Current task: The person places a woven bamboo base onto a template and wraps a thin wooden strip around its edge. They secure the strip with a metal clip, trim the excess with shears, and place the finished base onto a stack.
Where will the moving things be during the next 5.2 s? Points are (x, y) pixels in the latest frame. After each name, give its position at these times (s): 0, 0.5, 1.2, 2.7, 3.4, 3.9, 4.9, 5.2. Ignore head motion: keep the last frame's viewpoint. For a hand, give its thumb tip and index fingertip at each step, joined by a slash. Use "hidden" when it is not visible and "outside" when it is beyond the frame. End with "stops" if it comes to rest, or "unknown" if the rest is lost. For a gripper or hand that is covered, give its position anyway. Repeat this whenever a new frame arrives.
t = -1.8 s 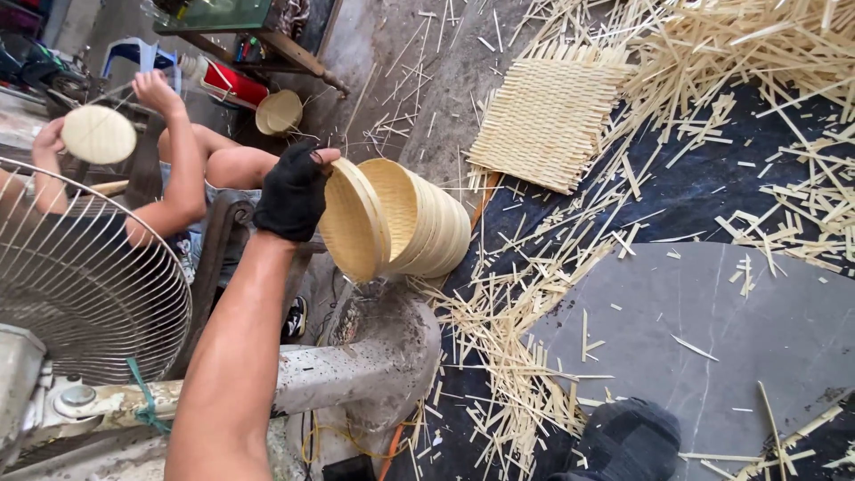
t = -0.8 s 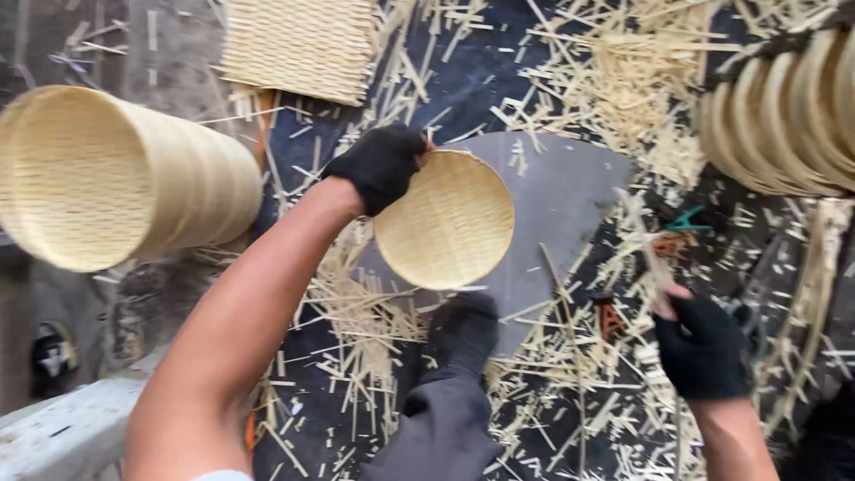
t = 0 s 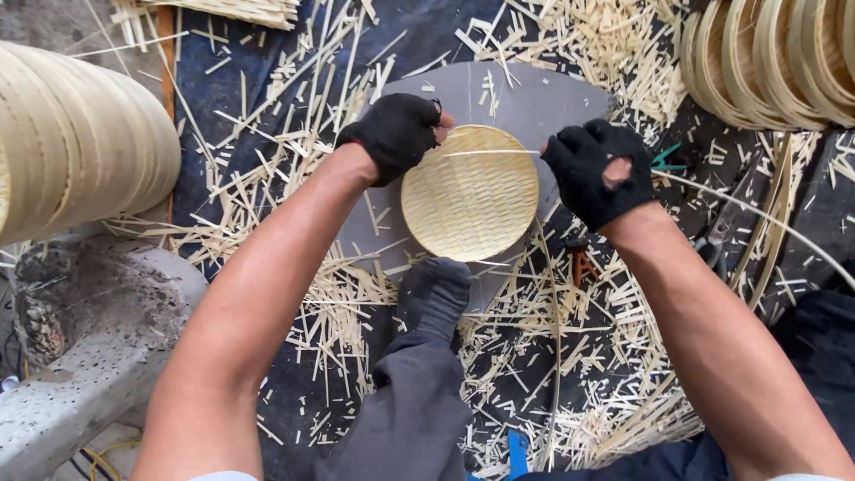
round woven bamboo base: (469, 192) (476, 195) (446, 193) (464, 204) (478, 197) (471, 208) stops
thin bamboo rim strip: (648, 172) (589, 163) (568, 201) (592, 162) (634, 174) (618, 163) (530, 154) (522, 154)
black metal binder clip: hidden hidden hidden (479, 136) (460, 134) hidden hidden hidden
left hand: (442, 134)/(447, 123) (447, 146)/(449, 135) (431, 129)/(430, 124) (454, 153)/(461, 137) (446, 149)/(443, 136) (466, 149)/(462, 141) (468, 154)/(468, 139) (457, 153)/(467, 136)
right hand: (559, 160)/(549, 151) (530, 153)/(531, 145) (707, 189)/(715, 180) (488, 143)/(488, 128) (534, 150)/(536, 127) (536, 154)/(549, 153) (496, 155)/(501, 149) (543, 170)/(548, 167)

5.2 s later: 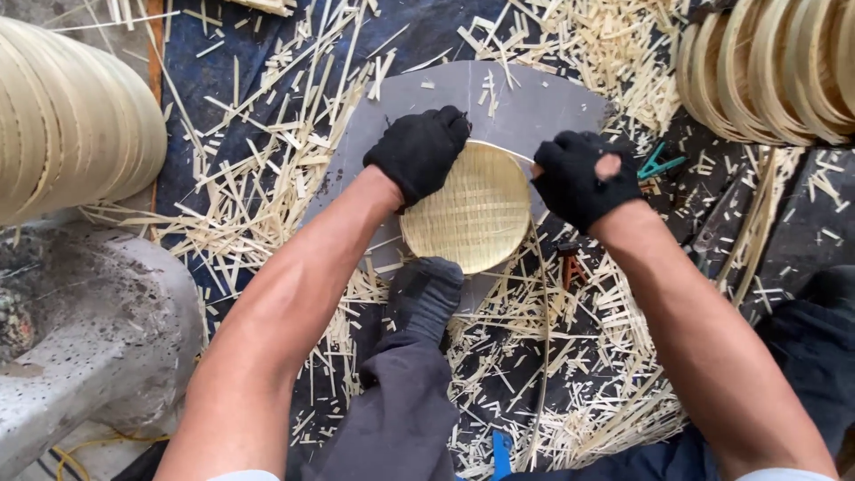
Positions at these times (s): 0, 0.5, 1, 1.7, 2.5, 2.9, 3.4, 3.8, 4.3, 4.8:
round woven bamboo base: (465, 207) (471, 208) (466, 212) (479, 208) (477, 213) (487, 220) (469, 212) (463, 209) (473, 217) (482, 216)
thin bamboo rim strip: (514, 155) (493, 144) (494, 153) (480, 144) (492, 153) (485, 156) (492, 151) (487, 149) (473, 155) (478, 154)
black metal binder clip: hidden hidden (407, 244) (442, 268) (485, 279) (518, 274) (514, 256) (513, 249) (516, 223) (519, 195)
left hand: (449, 148)/(460, 132) (449, 157)/(457, 140) (467, 152)/(474, 135) (450, 163)/(448, 143) (461, 154)/(464, 138) (455, 174)/(448, 154) (459, 151)/(462, 135) (457, 145)/(459, 129) (456, 162)/(451, 143) (451, 164)/(444, 152)
right hand: (534, 173)/(540, 171) (522, 171)/(526, 175) (519, 170)/(529, 171) (522, 161)/(526, 162) (534, 186)/(536, 174) (519, 169)/(518, 164) (527, 178)/(534, 177) (518, 186)/(522, 183) (488, 162)/(490, 158) (503, 158)/(500, 156)

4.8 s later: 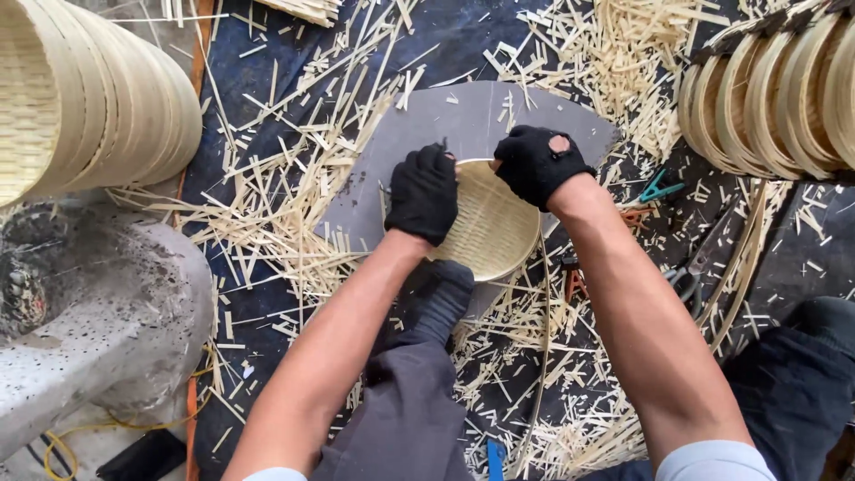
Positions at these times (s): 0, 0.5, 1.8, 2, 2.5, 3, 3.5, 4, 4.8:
round woven bamboo base: (480, 219) (477, 217) (470, 215) (469, 214) (471, 212) (461, 217) (464, 215) (475, 214) (453, 204)
thin bamboo rim strip: (478, 160) (494, 156) (494, 159) (493, 159) (493, 156) (490, 162) (480, 160) (482, 158) (462, 144)
black metal binder clip: (516, 201) (521, 171) hidden hidden hidden hidden hidden (501, 162) (504, 167)
left hand: (453, 168)/(446, 156) (460, 167)/(465, 148) (466, 168)/(471, 162) (465, 167)/(470, 160) (462, 165)/(471, 149) (463, 166)/(466, 155) (464, 164)/(467, 155) (453, 173)/(465, 153) (400, 185)/(401, 147)
right hand: (501, 165)/(499, 164) (522, 181)/(532, 174) (513, 186)/(511, 173) (509, 180)/(510, 170) (504, 162)/(512, 164) (509, 186)/(520, 171) (492, 164)/(495, 138) (524, 227)/(535, 185) (489, 265)/(516, 204)

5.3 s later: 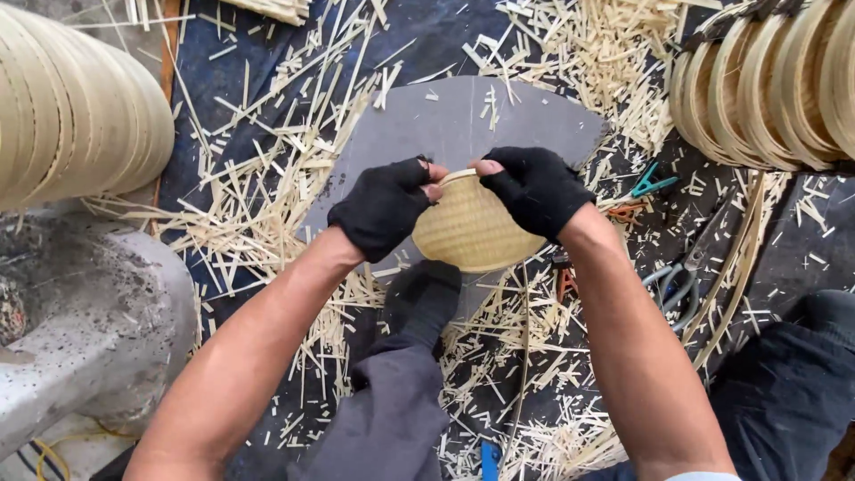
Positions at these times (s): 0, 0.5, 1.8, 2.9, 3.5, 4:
round woven bamboo base: (477, 220) (450, 202) (432, 184) (434, 220) (436, 220) (438, 204)
thin bamboo rim strip: (460, 175) (455, 149) (435, 132) (433, 182) (442, 188) (444, 178)
black metal binder clip: (503, 199) (502, 233) (376, 232) hidden hidden (409, 188)
left hand: (441, 192)/(449, 179) (411, 161)/(418, 148) (391, 148)/(396, 130) (421, 188)/(431, 176) (414, 189)/(420, 180) (352, 155)/(386, 144)
right hand: (483, 168)/(482, 164) (509, 166)/(501, 152) (493, 154)/(483, 145) (454, 184)/(446, 172) (468, 190)/(457, 179) (513, 200)/(503, 184)

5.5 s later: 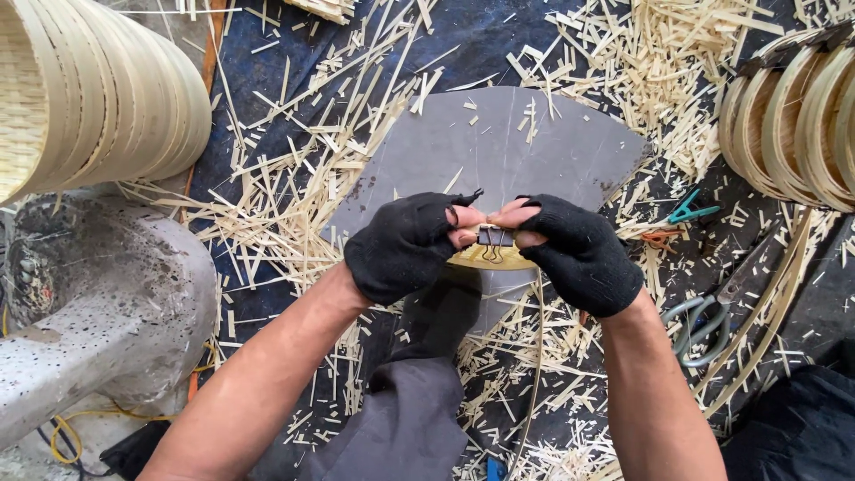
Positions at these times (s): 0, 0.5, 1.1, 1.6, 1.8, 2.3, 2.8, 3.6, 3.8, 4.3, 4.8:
round woven bamboo base: (489, 246) (465, 209) (469, 210) (481, 222) (494, 211) (493, 220) (468, 271) (474, 213) stops
thin bamboo rim strip: (488, 224) (492, 152) (500, 152) (512, 166) (521, 152) (521, 153) (486, 206) (493, 152) (492, 160) (492, 153) (501, 163)
black metal binder clip: (494, 239) (472, 149) (482, 148) (493, 161) (498, 151) (503, 148) (535, 257) hidden hidden hidden (537, 242)
left hand: (470, 236)/(482, 218) (442, 179)/(441, 132) (419, 257)/(429, 157) (414, 207)/(410, 178) (414, 199)/(419, 187) (407, 195)/(417, 182) (464, 203)/(468, 196) (474, 151)/(475, 143) (469, 162)/(475, 147) (464, 162)/(472, 150) (492, 158)/(490, 158)
right hand: (518, 245)/(507, 225) (522, 187)/(532, 149) (516, 259)/(522, 164) (544, 232)/(558, 200) (572, 219)/(567, 194) (571, 225)/(568, 200) (539, 214)/(540, 197) (521, 170)/(522, 164) (518, 183)/(517, 169) (516, 176)/(510, 162) (515, 169)/(504, 167)

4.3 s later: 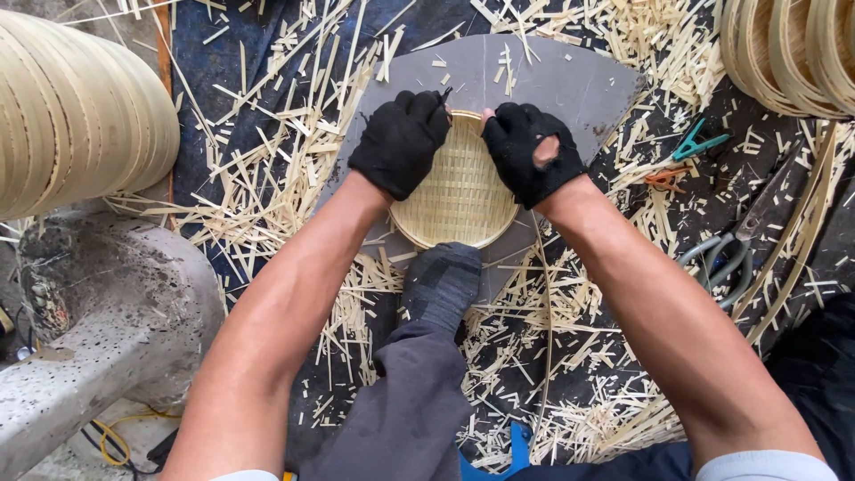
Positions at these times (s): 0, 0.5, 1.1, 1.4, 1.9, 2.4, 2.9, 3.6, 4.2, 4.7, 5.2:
round woven bamboo base: (454, 183) (449, 185) (456, 190) (467, 178) (466, 149) (446, 176) (464, 171) (458, 185) (456, 178) stops
thin bamboo rim strip: (465, 115) (473, 124) (459, 134) (466, 118) (463, 76) (450, 114) (465, 102) (459, 118) (462, 114) (474, 125) (456, 120)
black metal binder clip: hidden (519, 202) (525, 214) (529, 212) (502, 212) (422, 236) (409, 222) hidden hidden hidden (392, 153)
left hand: (436, 128)/(443, 114) (459, 120)/(460, 120) (432, 135)/(443, 128) (419, 145)/(430, 133) (404, 131)/(410, 114) (412, 124)/(421, 110) (404, 137)/(411, 122) (431, 136)/(445, 111) (448, 123)/(450, 99) (456, 116)/(458, 118) (382, 91)/(407, 104)
right hand: (492, 136)/(484, 122) (487, 128)/(479, 128) (488, 129)/(473, 126) (509, 132)/(496, 127) (535, 123)/(520, 113) (491, 119)/(480, 107) (534, 140)/(525, 127) (482, 125)/(472, 107) (483, 121)/(481, 105) (493, 124)/(488, 128) (528, 150)/(518, 136)

